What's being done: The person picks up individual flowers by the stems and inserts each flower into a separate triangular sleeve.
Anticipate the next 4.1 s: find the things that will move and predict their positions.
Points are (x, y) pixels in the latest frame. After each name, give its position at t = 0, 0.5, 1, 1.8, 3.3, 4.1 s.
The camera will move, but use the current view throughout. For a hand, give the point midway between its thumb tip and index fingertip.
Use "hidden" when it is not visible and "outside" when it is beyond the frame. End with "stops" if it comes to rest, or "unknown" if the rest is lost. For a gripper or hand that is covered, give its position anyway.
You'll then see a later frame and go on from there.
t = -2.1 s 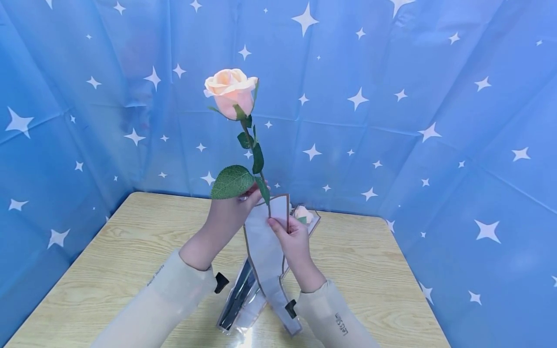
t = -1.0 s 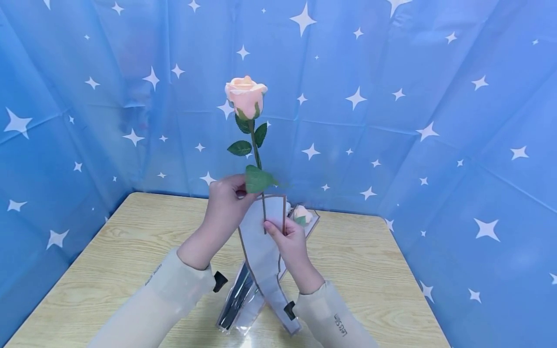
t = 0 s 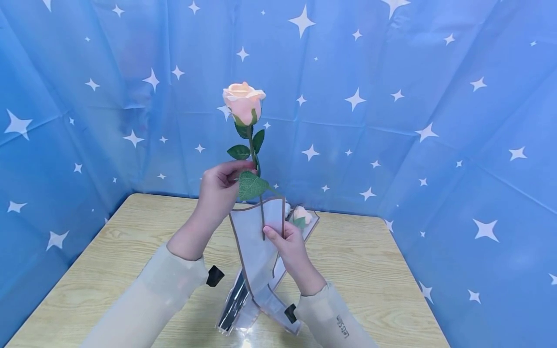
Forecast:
peach rose with leafy stem: (252, 150) (251, 153) (255, 162) (255, 166) (253, 172) (257, 178)
left hand: (260, 171) (263, 173) (265, 182) (262, 188) (259, 193) (256, 177)

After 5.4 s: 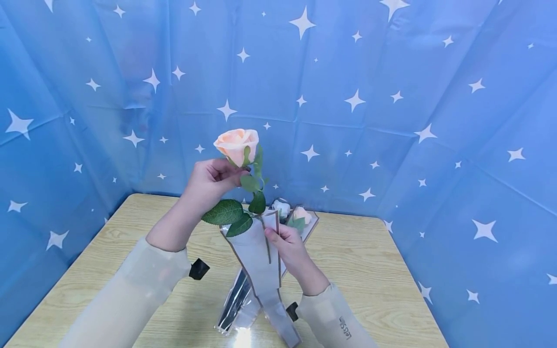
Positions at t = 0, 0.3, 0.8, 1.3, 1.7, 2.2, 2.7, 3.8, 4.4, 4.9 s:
peach rose with leafy stem: (250, 183) (247, 180) (244, 174) (248, 179) (249, 181) (251, 185) (252, 190) (257, 198) (259, 195) (264, 199)
left hand: (253, 175) (250, 169) (246, 163) (249, 168) (251, 171) (251, 174) (254, 179) (261, 191) (263, 185) (268, 189)
right hand: (272, 235) (271, 238) (272, 240) (273, 241) (272, 241) (272, 238) (277, 242) (283, 232) (282, 226) (281, 219)

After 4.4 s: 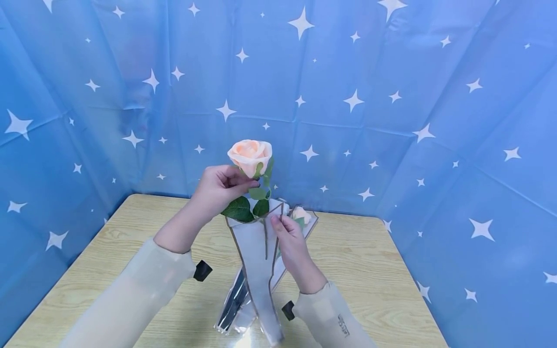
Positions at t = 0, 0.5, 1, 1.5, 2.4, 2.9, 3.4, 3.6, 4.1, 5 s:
peach rose with leafy stem: (259, 194) (263, 199) (261, 200) (259, 197) (260, 210) (259, 212) (257, 218) (256, 222) (260, 219) (262, 221)
left hand: (262, 185) (267, 189) (264, 187) (263, 183) (265, 196) (266, 199) (264, 203) (264, 205) (259, 188) (271, 196)
right hand: (281, 225) (280, 218) (280, 218) (279, 218) (279, 223) (278, 221) (279, 223) (278, 223) (281, 220) (284, 213)

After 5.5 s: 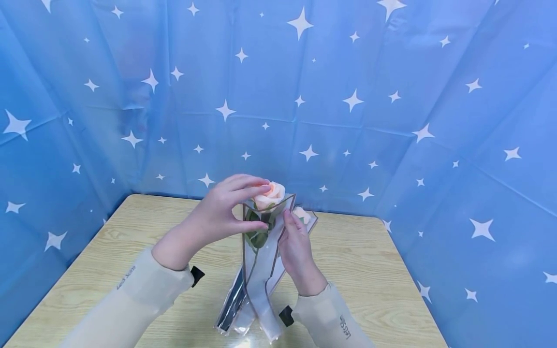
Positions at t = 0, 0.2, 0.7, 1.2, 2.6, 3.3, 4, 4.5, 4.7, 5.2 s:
peach rose with leafy stem: (264, 219) (264, 220) (261, 233) (261, 234) (263, 228) (256, 225) (259, 221) (264, 213) (267, 211) (268, 201)
translucent gold-edged triangular sleeve: (262, 260) (261, 260) (261, 261) (260, 261) (261, 256) (250, 251) (255, 247) (257, 239) (259, 234) (258, 230)
left hand: (275, 209) (275, 209) (277, 213) (276, 212) (259, 203) (248, 195) (245, 199) (249, 244) (250, 255) (245, 255)
right hand: (287, 206) (287, 206) (286, 207) (286, 206) (291, 204) (290, 207) (291, 204) (299, 194) (301, 189) (303, 179)

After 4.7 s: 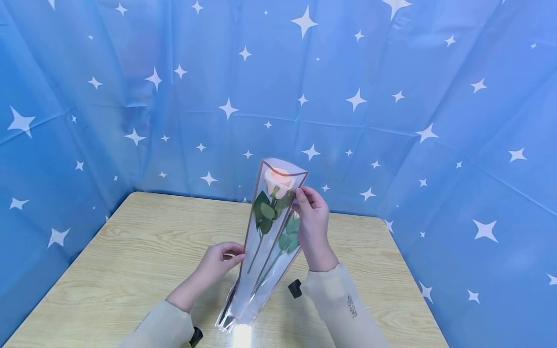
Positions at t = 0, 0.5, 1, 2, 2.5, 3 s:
peach rose with leafy stem: (269, 210) (270, 199) (266, 202) (251, 208) (247, 215) (243, 226)
translucent gold-edged triangular sleeve: (261, 233) (260, 229) (254, 233) (246, 241) (242, 252) (239, 261)
left hand: (252, 254) (247, 254) (244, 257) (249, 262) (247, 266) (243, 274)
right hand: (304, 188) (305, 178) (294, 178) (272, 197) (264, 214) (258, 225)

